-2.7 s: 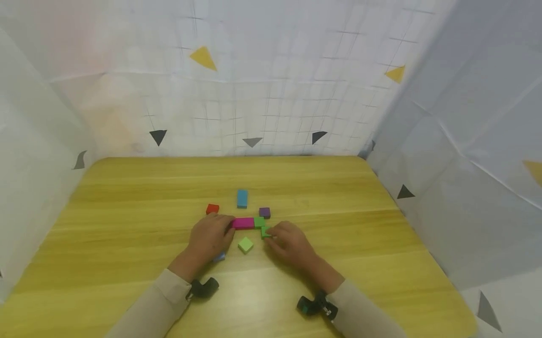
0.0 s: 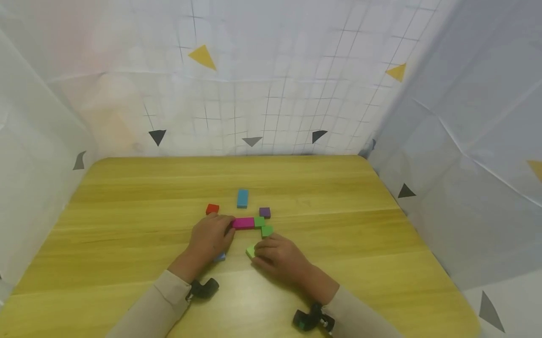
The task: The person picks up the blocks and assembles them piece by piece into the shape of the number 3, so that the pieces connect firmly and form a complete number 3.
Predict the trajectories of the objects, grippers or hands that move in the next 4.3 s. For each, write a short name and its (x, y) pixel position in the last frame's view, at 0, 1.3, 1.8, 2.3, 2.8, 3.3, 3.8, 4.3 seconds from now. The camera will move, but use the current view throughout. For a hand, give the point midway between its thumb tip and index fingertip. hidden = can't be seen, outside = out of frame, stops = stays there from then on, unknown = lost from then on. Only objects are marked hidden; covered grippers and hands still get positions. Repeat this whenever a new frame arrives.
lime green square block: (252, 252) (261, 253) (264, 249) (264, 246) stops
right hand: (260, 259) (269, 262) (271, 258) (271, 254) stops

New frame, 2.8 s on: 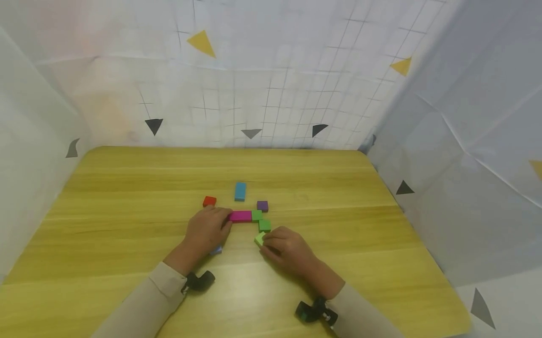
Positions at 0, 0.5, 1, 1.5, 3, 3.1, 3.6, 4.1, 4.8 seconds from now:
left hand: (237, 217) (237, 217) (237, 218) (237, 217) (221, 224) (220, 224) (219, 225) (216, 228) (224, 230)

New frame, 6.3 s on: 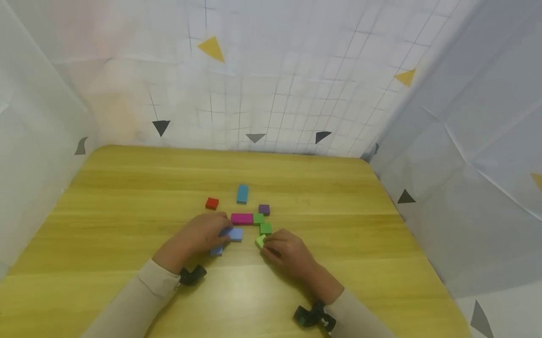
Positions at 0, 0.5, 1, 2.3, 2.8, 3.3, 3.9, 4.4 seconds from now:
long pale blue block: (232, 235) (232, 236) (233, 239) (244, 248) stops
left hand: (236, 236) (236, 239) (237, 241) (247, 250) (251, 252) (251, 252) (250, 250) (236, 245)

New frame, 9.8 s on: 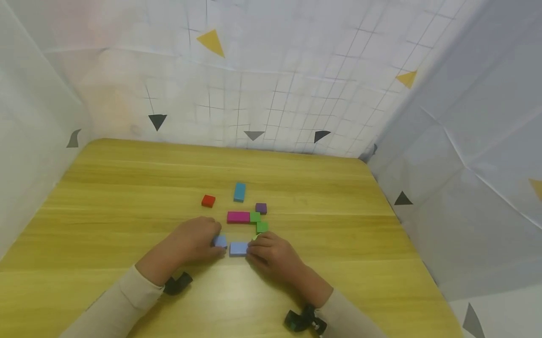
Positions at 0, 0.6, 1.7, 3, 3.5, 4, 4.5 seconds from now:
left hand: (225, 246) (226, 249) (228, 251) (228, 250) (229, 249) (227, 233) unknown

